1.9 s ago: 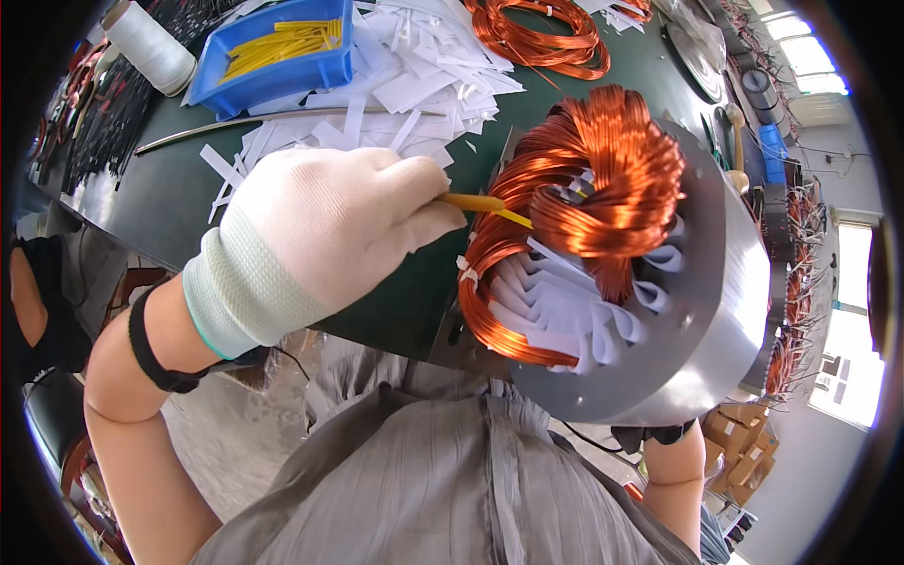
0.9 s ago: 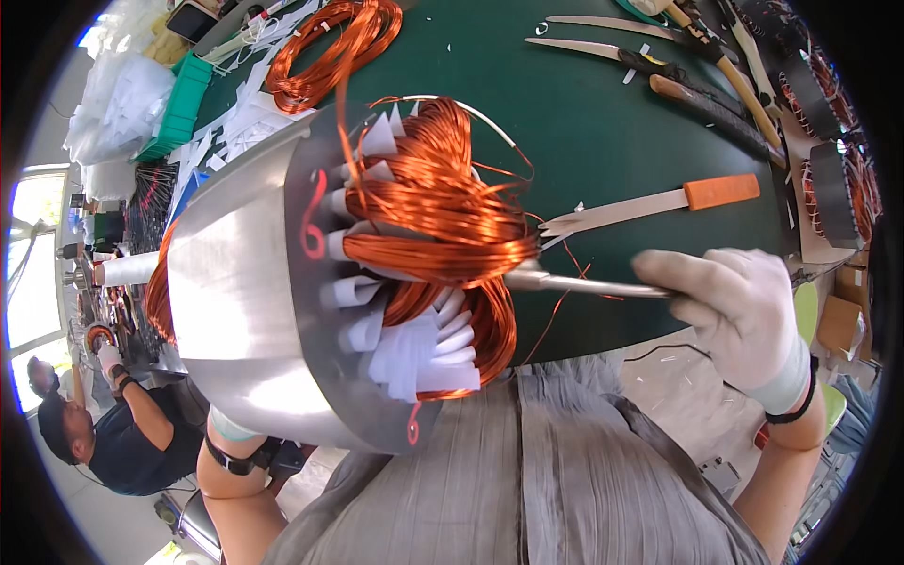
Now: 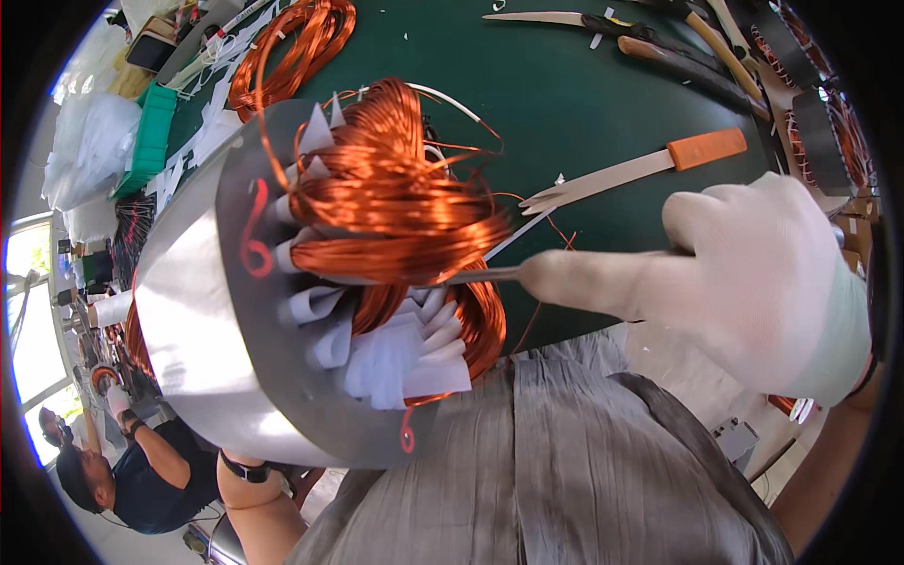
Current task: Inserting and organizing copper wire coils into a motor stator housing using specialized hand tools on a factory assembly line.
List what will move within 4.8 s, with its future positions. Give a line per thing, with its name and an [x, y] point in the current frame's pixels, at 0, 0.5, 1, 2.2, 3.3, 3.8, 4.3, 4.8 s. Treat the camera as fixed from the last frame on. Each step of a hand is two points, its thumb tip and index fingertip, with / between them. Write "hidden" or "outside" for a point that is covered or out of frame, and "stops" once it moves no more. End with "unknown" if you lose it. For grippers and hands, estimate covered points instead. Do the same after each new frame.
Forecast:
motor stator with copper coils: [290, 280] [264, 247] [279, 247] [286, 244] [268, 244] [288, 239] [339, 229] [528, 137]
steel slot pressing tool with dark handle: [501, 274] [472, 193] hidden [496, 198] hidden [504, 222] [612, 196] hidden
left hand: [274, 347]/[281, 330] [261, 360]/[267, 343] [255, 364]/[259, 346] [262, 367]/[267, 350] [260, 373]/[265, 354] [265, 366]/[270, 346] [312, 310]/[323, 290] [329, 256]/[311, 213]
right hand: [668, 287]/[586, 262] [615, 234]/[518, 212] [561, 232]/[495, 224] [623, 186]/[523, 200] [690, 202]/[566, 174] [639, 206]/[532, 206] [604, 205]/[557, 202] [694, 209]/[680, 174]

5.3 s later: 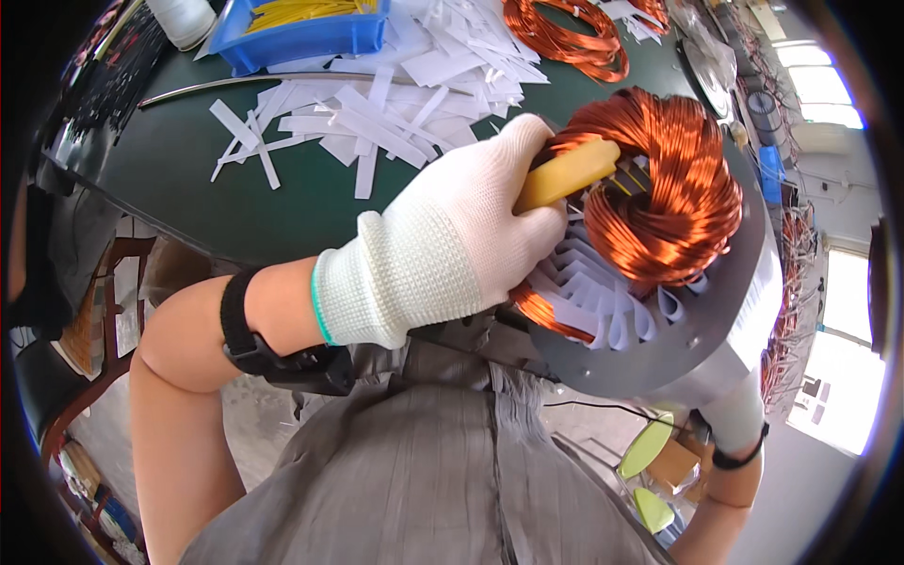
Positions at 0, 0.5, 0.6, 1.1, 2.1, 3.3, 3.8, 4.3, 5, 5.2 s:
motor stator with copper coils: [657, 254] [630, 268] [627, 267] [631, 263] [645, 263] [656, 268] [658, 270] [640, 266] [658, 274] [657, 275]
flat yellow plastic tool: [565, 175] outside outside outside [523, 155] [467, 174] [391, 156] [316, 144] stops
thin yellow slot wedge: hidden hidden hidden hidden [544, 204] [570, 208] [578, 217] [587, 223] [598, 231] [598, 231]
left hand: [549, 207]/[546, 153] [348, 0]/outside outside [298, 27]/[292, 21] [496, 189]/[511, 155] [410, 183]/[437, 147] [487, 209]/[496, 186] [486, 242]/[497, 193] [477, 339]/[437, 339] [469, 238]/[499, 188]
right hand: [693, 370]/[711, 322] [664, 334]/[679, 289] [670, 333]/[682, 291] [682, 345]/[685, 310] [711, 368]/[707, 350] [729, 326]/[728, 301] [657, 343]/[662, 304] [626, 348]/[631, 308] [649, 353]/[653, 319] [646, 353]/[651, 319]

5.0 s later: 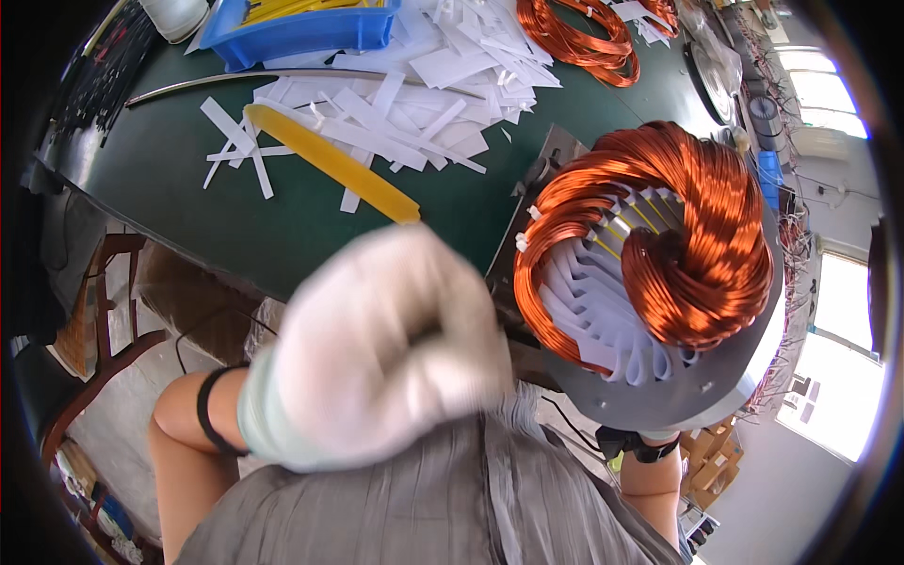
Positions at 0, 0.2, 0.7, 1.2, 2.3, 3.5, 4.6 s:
motor stator with copper coils: [653, 275] [651, 276] [653, 279] [649, 271] [651, 261] [656, 280] [607, 217]
small white coil tie: [521, 242] [523, 241] [503, 333] hidden hidden hidden hidden
left hand: [492, 354]/[452, 355] [476, 246]/[507, 198] [449, 317]/[475, 317] [476, 235]/[501, 225] [488, 234]/[512, 217] [461, 258]/[459, 256] [491, 266]/[495, 224]
right hand: [643, 352]/[647, 318] [640, 352]/[645, 318] [641, 341]/[643, 309] [641, 340]/[641, 312] [645, 326]/[641, 301] [608, 316]/[596, 294] [613, 207]/[599, 169]

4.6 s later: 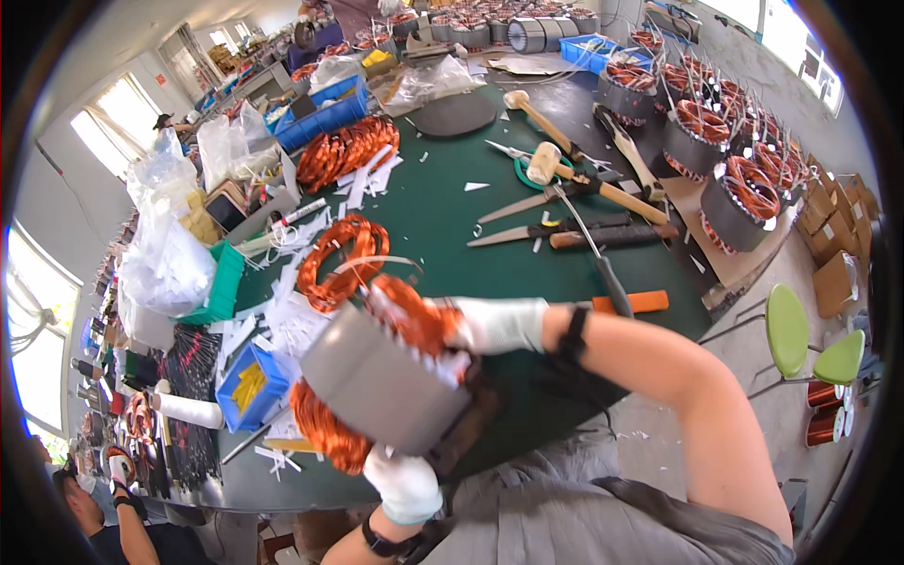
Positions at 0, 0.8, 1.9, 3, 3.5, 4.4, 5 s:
motor stator with copper coils: [381, 379] [340, 335] stops
dark wrapped wooden stick: [610, 236] [595, 230] [457, 475] [399, 450] [410, 468] [411, 458] [412, 451]
mallet with wooden handle: [586, 184] [586, 184] [581, 170] [496, 370] [494, 371] [522, 345] [673, 323]
left hand: [407, 431]/[392, 411] [331, 421]/[332, 420] [448, 515]/[445, 481] [406, 475]/[423, 465] [402, 486]/[436, 487] [265, 321]/[279, 314] [444, 477]/[448, 473]
right hand: [423, 341]/[404, 328] [608, 241]/[606, 217] [613, 195]/[610, 173] [575, 419]/[570, 386] [586, 409]/[572, 400] [484, 461]/[479, 439] [655, 352]/[642, 312]

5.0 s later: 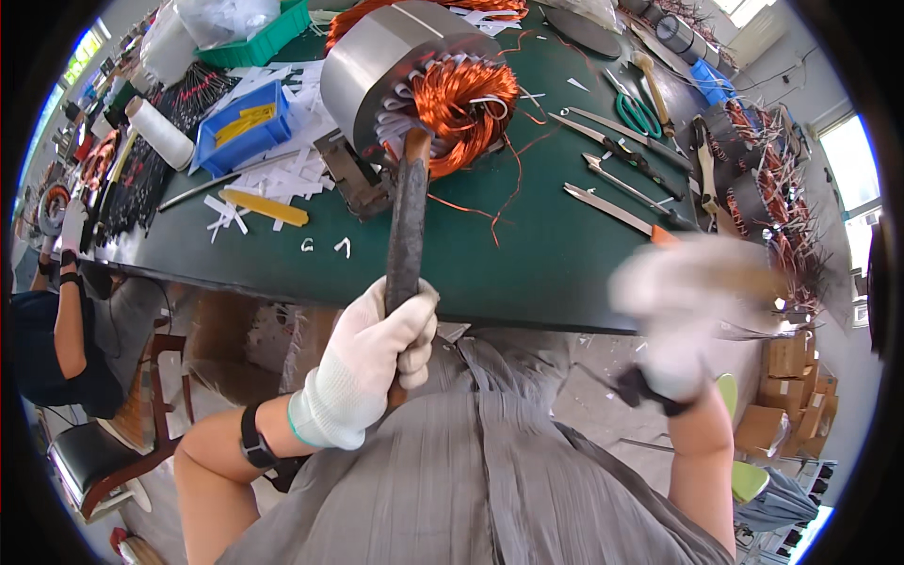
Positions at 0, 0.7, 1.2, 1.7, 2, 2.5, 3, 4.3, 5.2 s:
motor stator with copper coils: [417, 85] [417, 85] [417, 85] [417, 85] [417, 85] [417, 85] [401, 125] [452, 167] [449, 167]
dark wrapped wooden stick: [405, 254] [479, 235] [501, 226] [498, 228] [552, 300] [664, 220] stops
mallet with wooden handle: [706, 282] hidden hidden [711, 250] [617, 193] [661, 141] [661, 141] hidden hidden
left hand: [426, 302]/[428, 302] [466, 247]/[480, 276] [469, 230]/[487, 265] [469, 230]/[490, 263] [545, 315]/[535, 333] [291, 170]/[302, 153] [302, 235]/[324, 220] [358, 217]/[354, 190] [360, 220]/[346, 188]
right hand: [680, 297]/[681, 259] [837, 296]/[839, 253] [863, 327]/[865, 294] [682, 277]/[678, 260] [578, 274]/[589, 257] [540, 248]/[540, 200] [463, 169]/[459, 154] [477, 257]/[473, 211] [477, 259]/[471, 185]

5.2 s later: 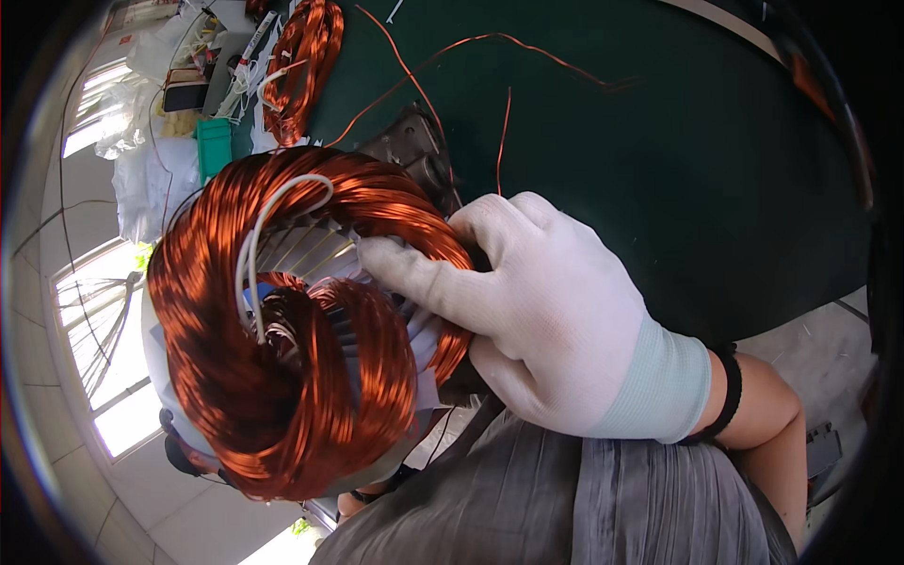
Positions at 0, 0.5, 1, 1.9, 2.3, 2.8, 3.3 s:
left hand: [336, 349]/[312, 314] [327, 338]/[300, 303] [313, 354]/[283, 317] [321, 363]/[285, 323] [309, 355]/[270, 314] [295, 346]/[257, 302] [299, 353]/[261, 309]
right hand: [487, 316]/[383, 252] [461, 299]/[420, 230] [515, 295]/[412, 245] [517, 311]/[421, 270] [512, 315]/[423, 276] [518, 308]/[433, 269] [503, 309]/[423, 280]

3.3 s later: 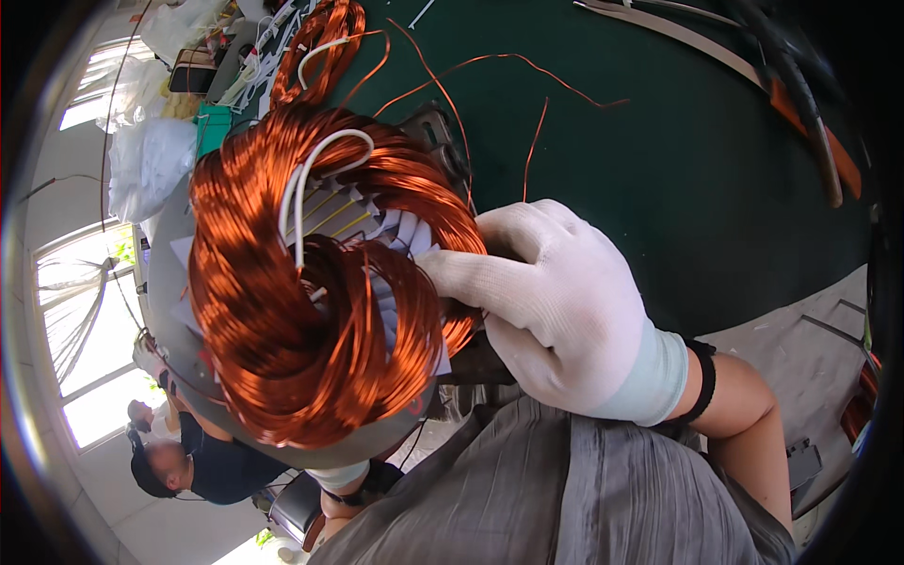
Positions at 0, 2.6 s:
motor stator with copper coils: [322, 282] [371, 281]
left hand: [293, 341]/[251, 295] [324, 302]/[292, 217]
right hand: [511, 297]/[441, 261] [385, 250]/[402, 139]

